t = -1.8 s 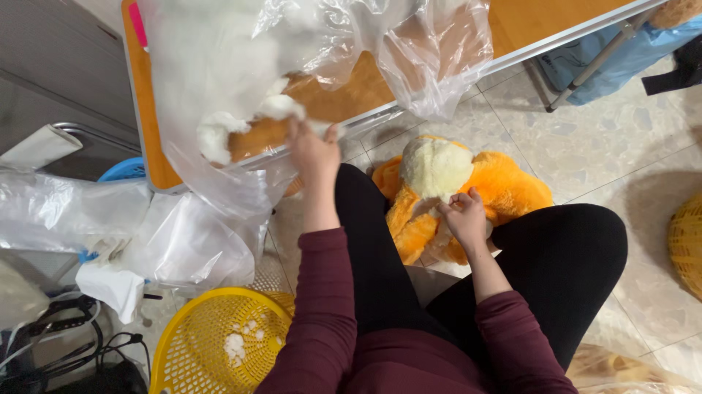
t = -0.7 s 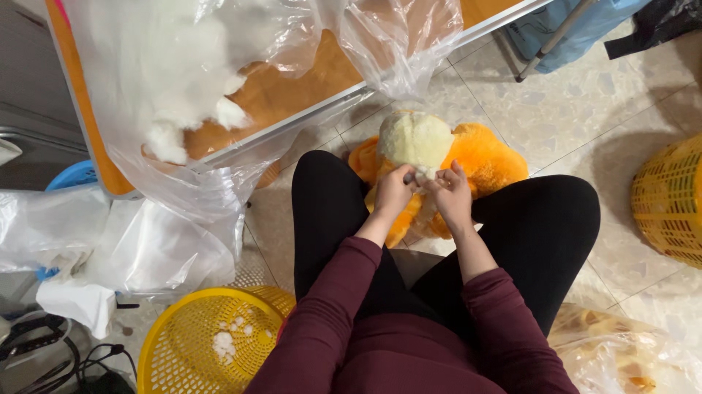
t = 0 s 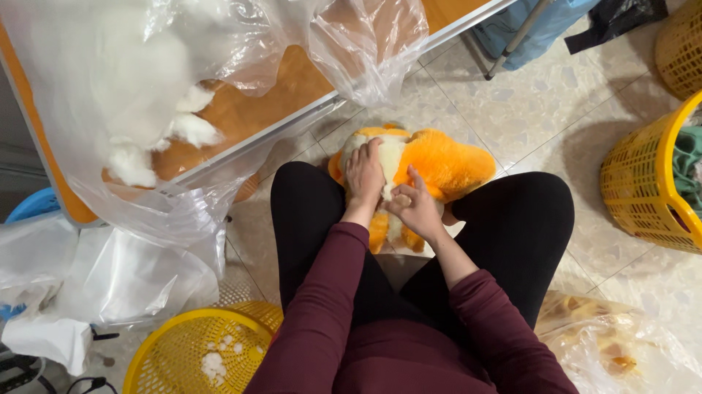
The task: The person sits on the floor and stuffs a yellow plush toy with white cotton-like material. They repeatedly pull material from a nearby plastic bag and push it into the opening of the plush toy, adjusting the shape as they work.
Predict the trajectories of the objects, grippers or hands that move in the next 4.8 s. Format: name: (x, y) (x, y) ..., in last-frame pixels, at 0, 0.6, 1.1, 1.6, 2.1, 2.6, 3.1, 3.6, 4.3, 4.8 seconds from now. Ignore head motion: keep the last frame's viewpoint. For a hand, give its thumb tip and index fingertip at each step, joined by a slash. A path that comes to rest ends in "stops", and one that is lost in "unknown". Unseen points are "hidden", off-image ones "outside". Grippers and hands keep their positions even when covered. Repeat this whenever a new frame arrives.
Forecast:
orange and cream plush toy: (404, 177) (401, 178) (404, 178) (400, 181) (397, 175) (400, 177) (407, 180) (429, 156) (424, 175) (420, 183)
left hand: (380, 161)/(381, 137) (373, 161)/(375, 154) (390, 171)/(404, 157) (376, 172)/(379, 162) (378, 169)/(377, 142) (385, 175)/(382, 158) (384, 179)/(378, 133) (398, 138)/(394, 133) (398, 175)/(384, 175) (407, 125)/(407, 124)
right hand: (385, 206)/(394, 196) (382, 210)/(390, 199) (386, 208)/(409, 179) (429, 168)/(436, 167) (428, 164)/(429, 169) (380, 215)/(414, 177) (430, 179)/(439, 155) (471, 133)/(475, 100) (438, 131)/(451, 96) (428, 131)/(428, 119)

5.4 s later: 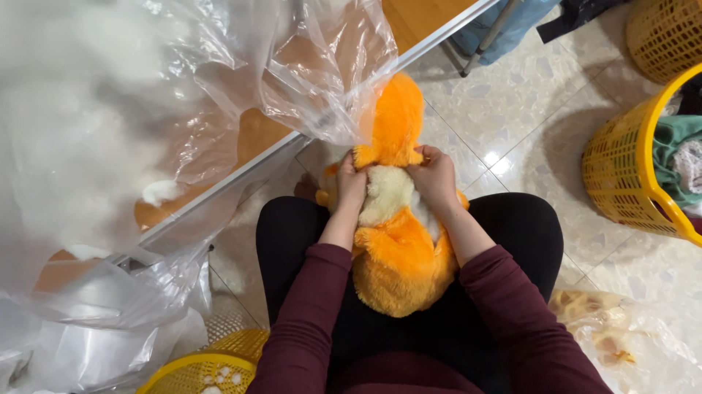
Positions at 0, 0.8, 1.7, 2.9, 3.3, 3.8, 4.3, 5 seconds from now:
orange and cream plush toy: (397, 213) (397, 218) (400, 211) (411, 210) (397, 186) (396, 212) (400, 208) (424, 172)
left hand: (372, 166)/(369, 153) (375, 166)/(377, 163) (379, 162)/(377, 165) (436, 261)/(410, 209) (394, 238)/(390, 220) (393, 265)/(385, 258) (390, 221)/(354, 189) (405, 195)/(378, 178)
right hand: (407, 163)/(411, 155) (393, 182)/(410, 166) (424, 147)/(436, 153) (444, 174)/(449, 177) (425, 181)/(423, 182) (423, 224)/(427, 200) (415, 225)/(415, 199) (449, 173)/(452, 134)

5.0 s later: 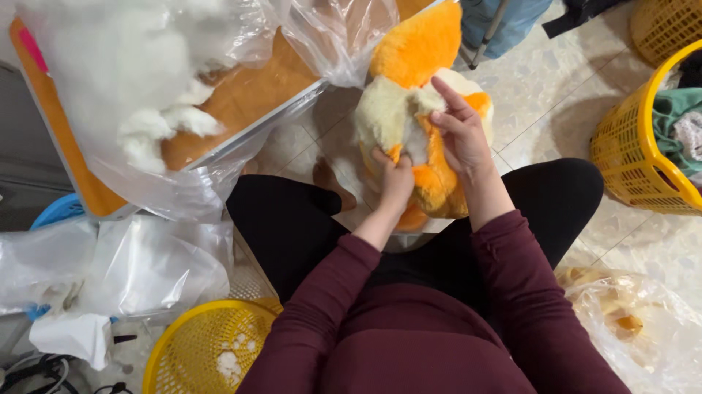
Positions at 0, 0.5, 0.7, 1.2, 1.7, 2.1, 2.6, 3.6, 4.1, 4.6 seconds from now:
orange and cream plush toy: (417, 129) (371, 176) (368, 185) (385, 172) (411, 157) (410, 172) (401, 155) (392, 159) (389, 157) (392, 164)
left hand: (403, 157)/(377, 145) (371, 201)/(346, 190) (354, 188)/(329, 186) (357, 178)/(328, 173) (356, 163)/(351, 157) (355, 161)/(332, 149) (373, 163)/(365, 156) (382, 169)/(377, 168) (380, 174)/(379, 179) (374, 167)/(371, 171)
right hand: (435, 120)/(436, 86) (384, 161)/(377, 145) (384, 167)/(375, 154) (424, 149)/(422, 134) (471, 164)/(472, 140) (453, 173)/(449, 152) (434, 176)/(439, 156) (416, 179)/(430, 155) (415, 169)/(422, 151) (413, 176)/(427, 171)

